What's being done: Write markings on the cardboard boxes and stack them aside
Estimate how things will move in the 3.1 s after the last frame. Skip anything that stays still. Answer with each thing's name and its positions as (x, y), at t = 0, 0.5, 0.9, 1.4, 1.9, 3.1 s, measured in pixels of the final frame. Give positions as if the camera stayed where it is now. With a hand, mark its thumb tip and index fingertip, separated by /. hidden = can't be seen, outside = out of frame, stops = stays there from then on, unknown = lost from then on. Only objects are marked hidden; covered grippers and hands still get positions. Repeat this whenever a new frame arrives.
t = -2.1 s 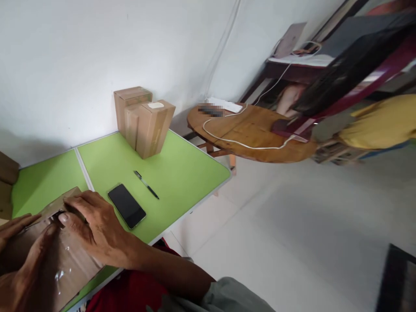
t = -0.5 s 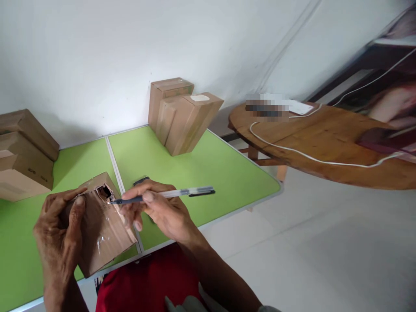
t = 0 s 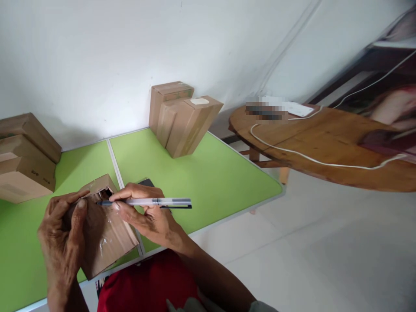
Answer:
black and clear pen: (146, 203) (174, 150) (166, 176) (172, 184) stops
black smartphone: (147, 185) (147, 185) (147, 185) (157, 196) (186, 198) (168, 193)
right hand: (112, 206)/(107, 205) (149, 160)/(151, 171) (168, 184)/(171, 188) (148, 212)/(155, 199) (164, 206)/(158, 198) (167, 187)/(151, 197)

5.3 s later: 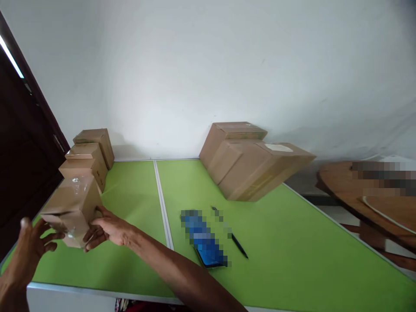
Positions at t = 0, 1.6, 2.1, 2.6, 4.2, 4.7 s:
small taped cardboard box with torn hole: (73, 211) hidden hidden (137, 191) stops
narrow cardboard box with white label: (266, 172) (281, 164) (267, 214) (200, 197) (170, 244) (176, 238)
left hand: (51, 210)/(55, 218) (238, 206)/(215, 199) (274, 191)/(261, 189) (194, 192)/(201, 188) (163, 199)/(151, 181) (184, 203)/(161, 176)
right hand: (84, 223)/(86, 211) (341, 149)/(320, 139) outside/(322, 177) (301, 200)/(256, 194) (177, 203)/(177, 187) (187, 207)/(185, 187)

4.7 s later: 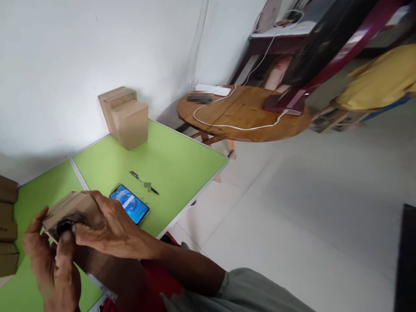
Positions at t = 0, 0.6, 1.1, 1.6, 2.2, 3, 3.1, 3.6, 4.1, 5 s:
narrow cardboard box with white label: (98, 247) (88, 257) (78, 262) (73, 266) (68, 271) (72, 268) (71, 272) (71, 274) outside (55, 293)
black and clear pen: (144, 182) (144, 176) (110, 209) (117, 189) (134, 170) (141, 188) stops
black smartphone: (129, 205) (129, 205) (129, 205) (129, 205) (129, 205) (127, 206) (127, 209) (90, 233) (52, 274) (130, 209)
left hand: (67, 225)/(43, 205) (89, 242)/(42, 215) (93, 244)/(44, 216) (89, 246)/(42, 218) (67, 249)/(36, 228) (67, 249)/(39, 226) (66, 250)/(40, 227) (68, 250)/(33, 230) (63, 271)/(37, 234) (62, 261)/(26, 240)
right hand: (61, 236)/(67, 205) (143, 185)/(146, 190) (69, 235)/(73, 228) (75, 213)/(90, 210) (138, 182)/(139, 184) (132, 224)/(137, 207) (132, 222)/(135, 211) (100, 246)/(97, 221) outside/(68, 259) (131, 207)/(137, 208)

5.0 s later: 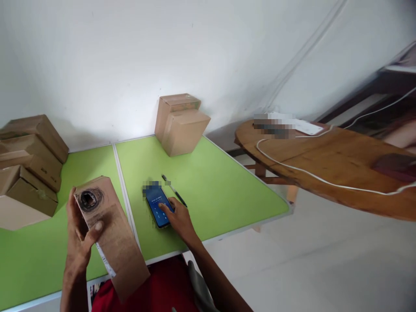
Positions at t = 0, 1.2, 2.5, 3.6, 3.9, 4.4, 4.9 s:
narrow cardboard box with white label: (114, 236) (47, 212) hidden (10, 220) stops
plain wide cardboard box with corner hole: (186, 133) (186, 133) (186, 133) (167, 147) (130, 180) (100, 202) (80, 209)
left hand: (103, 217)/(75, 188) (33, 257)/(50, 237) (120, 194)/(114, 197) (95, 134)/(116, 142) (76, 172)/(77, 170) (72, 207)/(65, 190) unknown
right hand: (159, 203)/(162, 207) (72, 216)/(70, 191) (207, 113)/(210, 112) (209, 123)/(170, 121) (165, 164)/(143, 141) (106, 227)/(118, 167) (119, 207)/(119, 174)

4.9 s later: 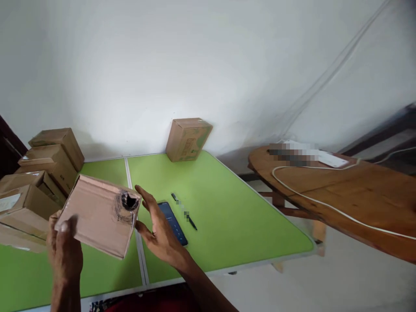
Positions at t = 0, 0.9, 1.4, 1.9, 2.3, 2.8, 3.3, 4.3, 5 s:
plain wide cardboard box with corner hole: (101, 215) (130, 238) (102, 238) (139, 223) (134, 219) (139, 227) (137, 229) stops
black and clear pen: (184, 211) (184, 211) (184, 211) (184, 211) (183, 201) (187, 209) (175, 209) (192, 203) (194, 211)
black smartphone: (173, 223) (173, 223) (173, 223) (173, 223) (173, 223) (173, 223) (173, 223) (173, 223) (195, 231)
right hand: (133, 219)/(136, 186) (115, 210)/(107, 195) (92, 204)/(103, 199) (135, 187)/(135, 175) (188, 210)/(188, 207) (168, 213)/(163, 210) (144, 219)/(145, 220) (186, 216)/(189, 211) (190, 237)/(185, 229)

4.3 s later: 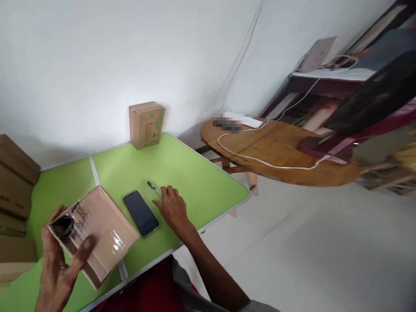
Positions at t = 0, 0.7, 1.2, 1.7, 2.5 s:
plain wide cardboard box with corner hole: (96, 236) (99, 238) hidden hidden (102, 243)
black smartphone: (141, 212) (158, 217) (85, 273) (110, 261) (152, 209)
right hand: (154, 203)/(157, 197) (154, 225)/(152, 217) outside/(75, 259) (119, 310)/(103, 241) (153, 209)/(157, 211)

